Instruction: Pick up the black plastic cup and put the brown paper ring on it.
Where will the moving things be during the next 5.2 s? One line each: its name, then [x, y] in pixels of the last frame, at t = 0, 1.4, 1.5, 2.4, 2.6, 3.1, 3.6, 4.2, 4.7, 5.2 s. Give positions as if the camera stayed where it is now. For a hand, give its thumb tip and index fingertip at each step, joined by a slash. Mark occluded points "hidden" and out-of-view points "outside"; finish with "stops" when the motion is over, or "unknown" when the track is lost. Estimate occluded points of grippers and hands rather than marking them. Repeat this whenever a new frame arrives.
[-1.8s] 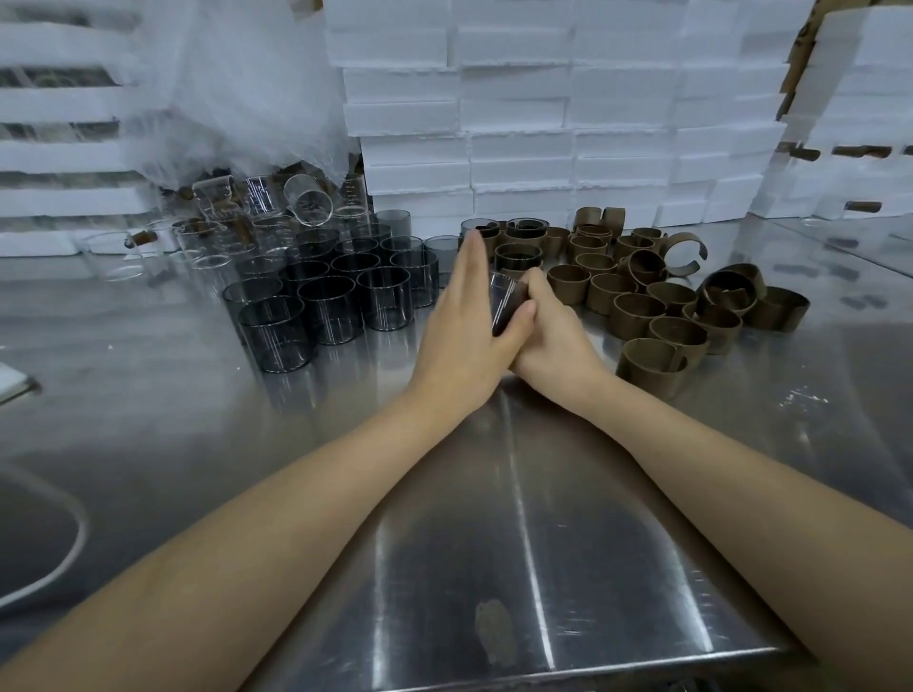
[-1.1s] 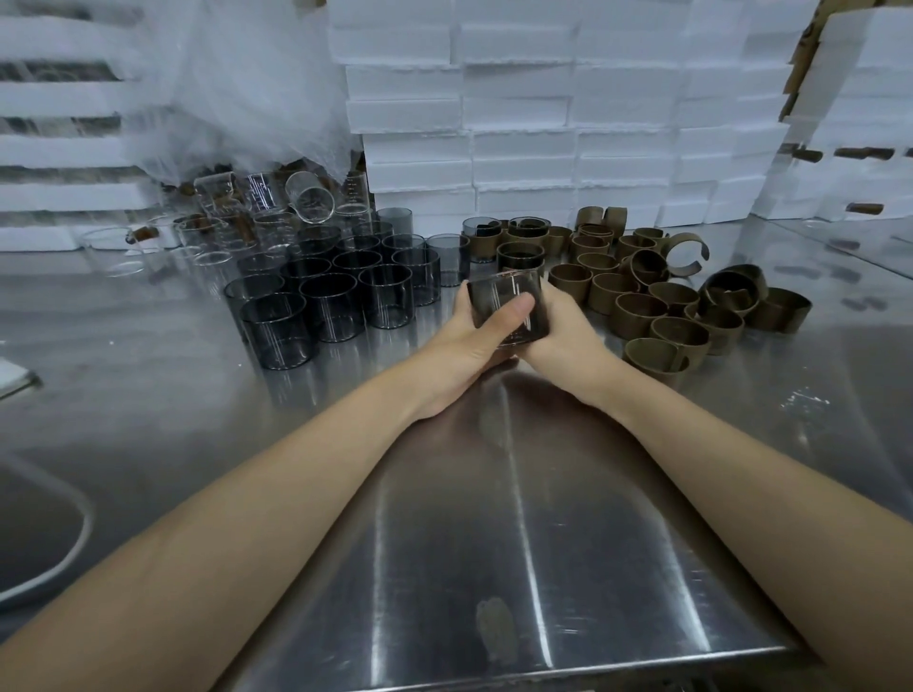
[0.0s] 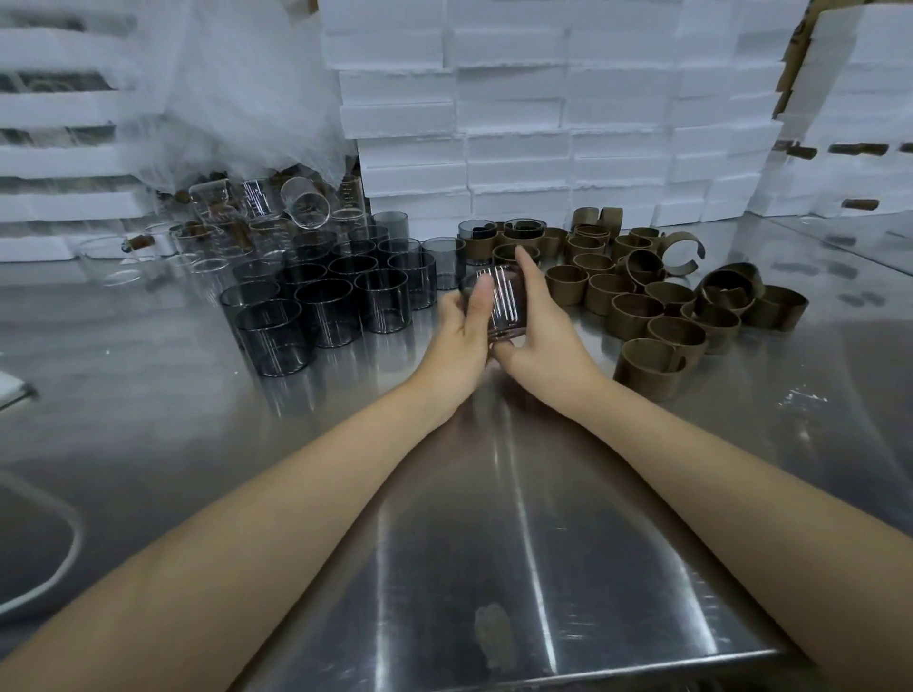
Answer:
black translucent plastic cup: [498, 300] [476, 297] [480, 297] [477, 307] [478, 308] [491, 308] [505, 311] stops
brown paper ring: [609, 294] [606, 284] [603, 281] [531, 324] [534, 331] [541, 282] [512, 293] [500, 297] stops
left hand: [484, 277]/[488, 295] [443, 251]/[481, 278] [453, 253]/[482, 278] [476, 275]/[466, 277] [473, 283]/[465, 277] [488, 295]/[477, 273] [511, 304]/[513, 275] [489, 319]/[488, 279] [486, 319]/[477, 273] [488, 320]/[485, 275]
right hand: [491, 338]/[516, 249] [564, 319]/[573, 283] [566, 318]/[575, 286] [541, 302]/[546, 306] [533, 310]/[548, 305] [560, 264]/[546, 247] [526, 276]/[511, 252] [526, 291]/[493, 283] [529, 292]/[503, 273] [530, 287]/[510, 270]

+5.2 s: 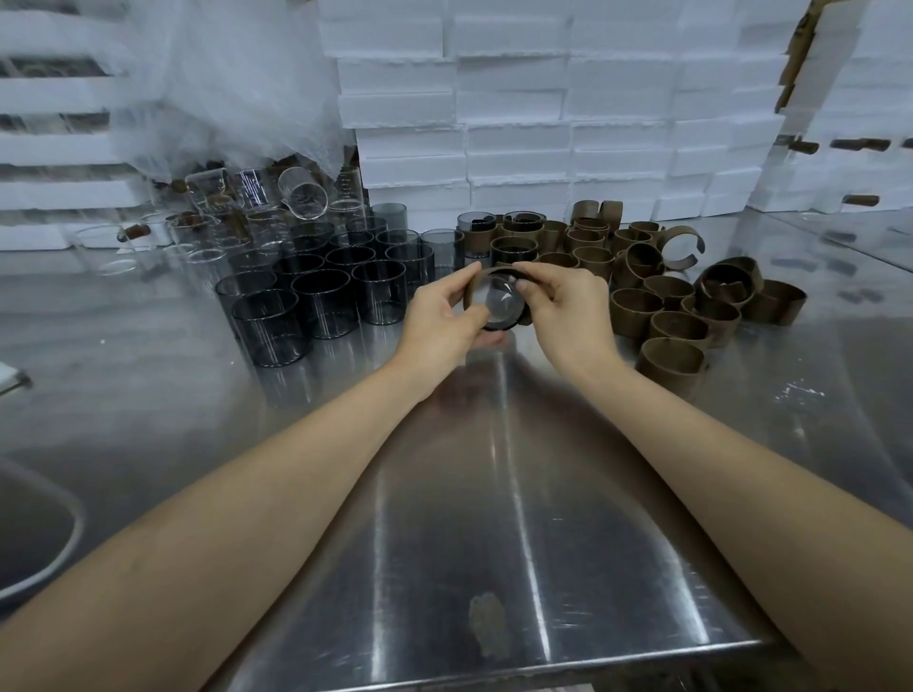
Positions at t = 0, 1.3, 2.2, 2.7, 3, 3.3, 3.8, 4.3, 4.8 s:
black translucent plastic cup: [498, 298] [506, 281] [478, 289] [484, 297] [509, 300] [509, 293] [559, 262] stops
brown paper ring: [502, 291] [505, 291] [477, 291] [483, 298] [508, 306] [506, 297] [563, 272] stops
black translucent plastic cup: [379, 291] [379, 291] [379, 291] [379, 291] [379, 291] [379, 291] [378, 287] [488, 305] [507, 289]
left hand: [486, 312]/[484, 267] [474, 254]/[484, 273] [471, 342]/[465, 265] [468, 344]/[476, 267] [446, 327]/[462, 279] [441, 324]/[439, 273] [426, 321]/[422, 283] [505, 321]/[484, 321] [509, 312]/[497, 280]
right hand: [528, 279]/[509, 261] [542, 239]/[500, 250] [521, 323]/[502, 261] [485, 305]/[496, 267] [524, 308]/[527, 277] [516, 307]/[490, 294] [521, 325]/[522, 304] [484, 349]/[493, 288] [478, 328]/[511, 267]

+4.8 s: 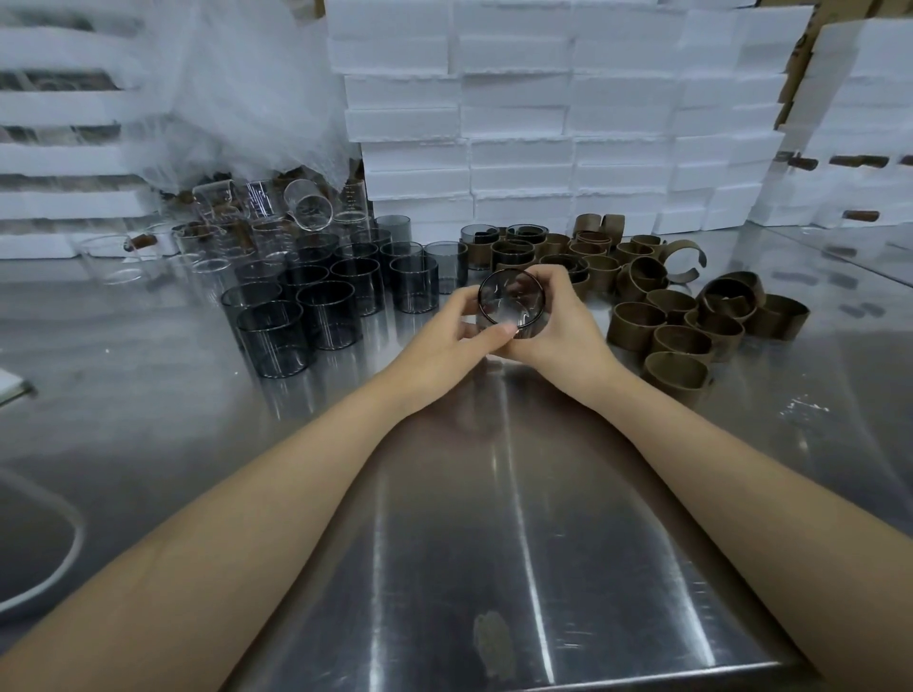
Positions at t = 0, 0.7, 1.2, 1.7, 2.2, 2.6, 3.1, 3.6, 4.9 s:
black translucent plastic cup: [512, 302] [511, 306] [502, 313] [489, 331] [495, 317] [514, 303] [512, 303] [505, 308] [479, 320]
left hand: [513, 325]/[501, 293] [488, 317]/[520, 301] [477, 288]/[501, 304] [505, 308]/[500, 303] [527, 333]/[507, 290] [493, 305]/[506, 280] [534, 329]/[503, 254] [516, 295]/[522, 272] [465, 262]/[504, 289]
right hand: [482, 340]/[515, 280] [483, 357]/[501, 282] [483, 367]/[487, 284] [481, 382]/[463, 287] [476, 369]/[475, 297] [484, 356]/[492, 288] [526, 263]/[468, 304] [516, 269]/[479, 330] [499, 283]/[442, 343]

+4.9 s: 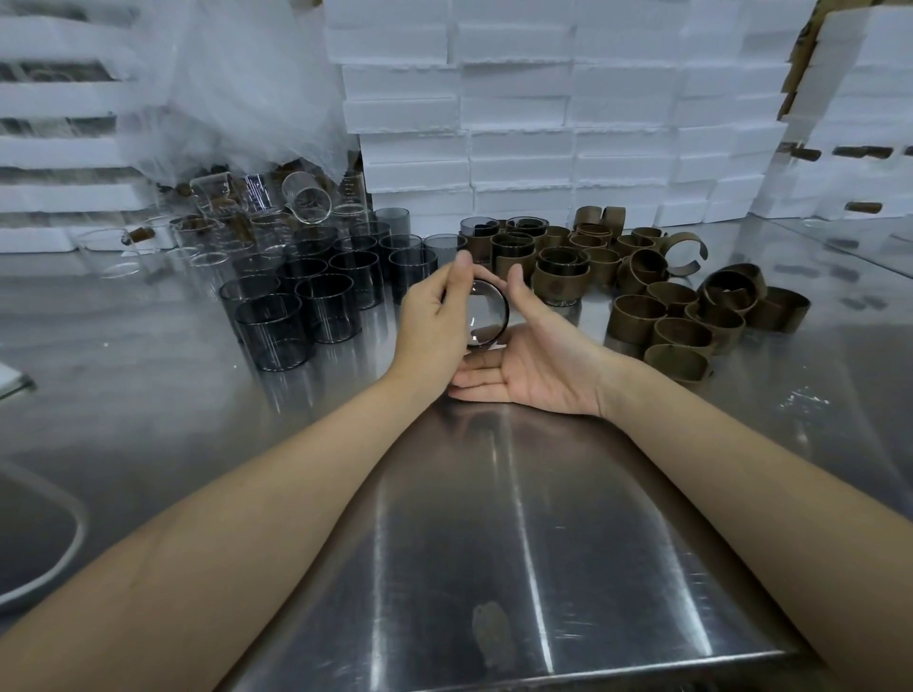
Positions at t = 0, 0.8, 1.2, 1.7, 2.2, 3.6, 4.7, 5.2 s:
black translucent plastic cup: [478, 312] [502, 306] [495, 309] [500, 313] [476, 303] hidden [504, 303] [481, 300]
left hand: [464, 254]/[504, 281] [529, 312]/[475, 239] [523, 275]/[536, 299] [517, 300]/[529, 296] [479, 267]/[502, 294] [532, 318]/[538, 272] [537, 326]/[478, 262] [494, 281]/[454, 257]
right hand: [499, 275]/[441, 336] [493, 334]/[513, 304] [505, 372]/[501, 307] [514, 335]/[494, 265] [529, 325]/[503, 288] [516, 303]/[518, 298] [520, 328]/[495, 308] [533, 324]/[529, 302]

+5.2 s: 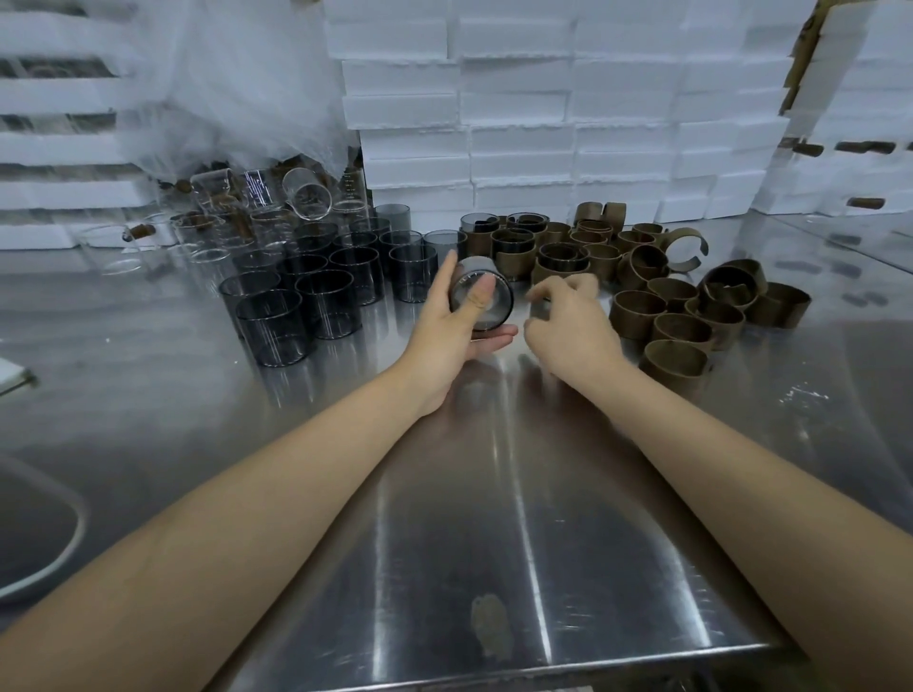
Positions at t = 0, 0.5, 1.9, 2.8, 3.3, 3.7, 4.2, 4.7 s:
black translucent plastic cup: [481, 295] [480, 299] [503, 303] [506, 304] [518, 286] [509, 295] [512, 287] [497, 296]
brown paper ring: [636, 312] [609, 310] [528, 277] [510, 293] [519, 273] [510, 278] [512, 294] [497, 300]
left hand: [493, 277]/[454, 253] [483, 273]/[484, 269] [516, 289]/[512, 271] [493, 315]/[499, 277] [509, 276]/[515, 286] [498, 265]/[515, 292] [500, 272]/[508, 289] [505, 343]/[488, 277]
right hand: [533, 319]/[529, 298] [549, 305]/[562, 284] [536, 255]/[513, 267] [524, 279]/[505, 279] [535, 256]/[502, 271] [543, 248]/[501, 267] [546, 260]/[503, 271] [530, 293]/[508, 258]

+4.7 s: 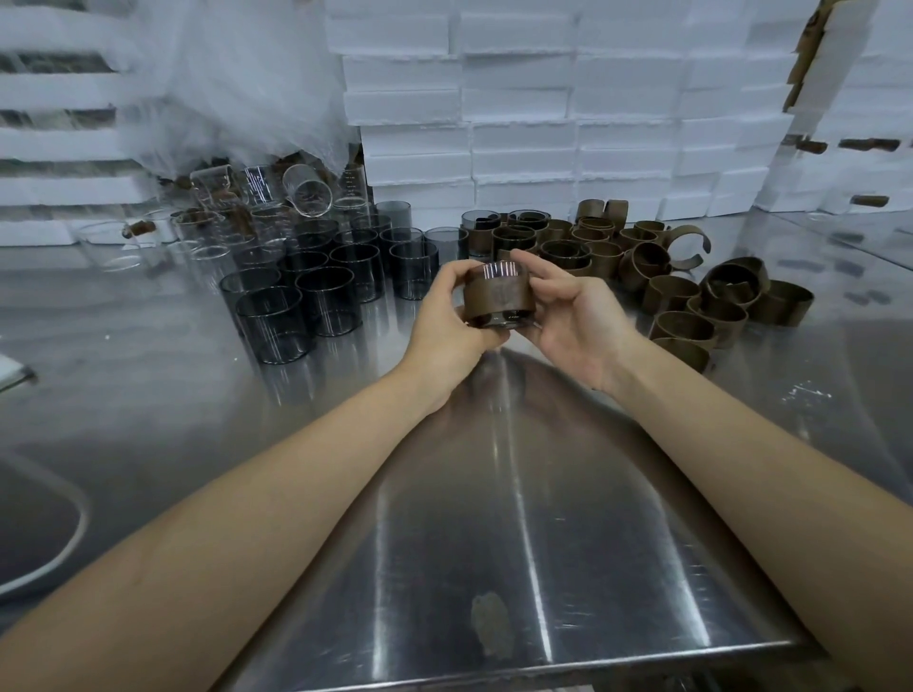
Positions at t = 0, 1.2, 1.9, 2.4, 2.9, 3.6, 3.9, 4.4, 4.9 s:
black translucent plastic cup: [498, 293] [532, 295] [538, 251] stops
brown paper ring: [498, 297] [531, 301] [550, 260] stops
black translucent plastic cup: [331, 301] [326, 297] [469, 311] [498, 299] [515, 293] [507, 298] [492, 316] [496, 306] [518, 286]
left hand: [505, 341]/[489, 273] [402, 314]/[378, 278] [489, 306]/[475, 248] [524, 326]/[481, 252] [521, 322]/[510, 263] [485, 269]/[507, 267] [499, 277]/[493, 285] [531, 327]/[505, 277] [511, 308]/[509, 268]
right hand: [531, 290]/[509, 255] [539, 300]/[511, 296] [512, 334]/[517, 284] [485, 347]/[502, 278] [495, 344]/[504, 268] [494, 347]/[493, 269] [488, 347]/[473, 281] [488, 355]/[479, 275] [493, 349]/[498, 268]

